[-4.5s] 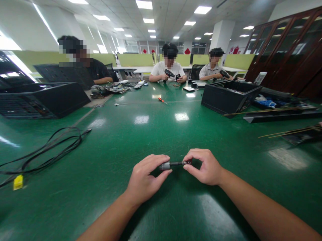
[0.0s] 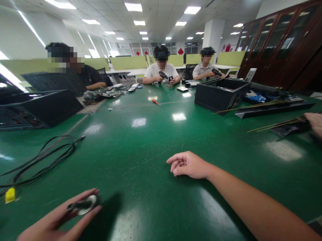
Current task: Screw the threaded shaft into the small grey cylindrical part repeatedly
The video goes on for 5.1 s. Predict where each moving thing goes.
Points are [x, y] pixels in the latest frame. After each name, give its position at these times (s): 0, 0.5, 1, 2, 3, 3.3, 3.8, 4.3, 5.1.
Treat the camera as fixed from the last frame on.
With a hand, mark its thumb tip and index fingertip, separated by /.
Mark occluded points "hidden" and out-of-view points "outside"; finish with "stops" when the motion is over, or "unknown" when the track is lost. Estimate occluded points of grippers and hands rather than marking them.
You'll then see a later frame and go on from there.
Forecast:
right hand: [174, 174]/[167, 164] [181, 172]/[170, 161] [173, 176]/[170, 167] [174, 174]/[171, 171] [175, 173]/[172, 171] stops

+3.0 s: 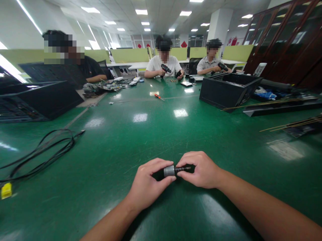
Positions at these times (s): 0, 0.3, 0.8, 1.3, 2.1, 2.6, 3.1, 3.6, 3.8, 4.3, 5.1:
left hand: [174, 176]/[176, 166] [174, 177]/[176, 166] [173, 176]/[175, 166] [173, 176]/[174, 165] [172, 175]/[174, 165] [172, 175]/[173, 164] [171, 174]/[173, 164] [171, 174]/[172, 164] [171, 174]/[172, 164] stops
right hand: [179, 174]/[176, 172] [180, 174]/[176, 172] [180, 173]/[178, 171] [179, 173]/[178, 171] [179, 173]/[178, 170] [179, 172]/[178, 170] [179, 172]/[179, 169] [179, 171]/[179, 169] stops

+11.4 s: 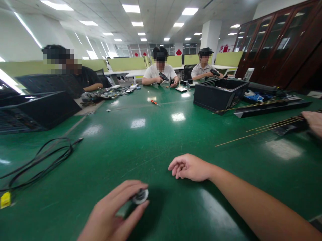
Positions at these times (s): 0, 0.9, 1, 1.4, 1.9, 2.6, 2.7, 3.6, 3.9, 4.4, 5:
small grey cylindrical part: [141, 196] [165, 169] stops
black threaded shaft: [139, 194] [177, 166] stops
left hand: [146, 203]/[148, 192] [169, 173]/[170, 164] [169, 173]/[169, 164] [170, 174]/[170, 164] stops
right hand: [181, 179]/[170, 172] [176, 174]/[170, 164] [177, 173]/[171, 164] [175, 171]/[171, 169] stops

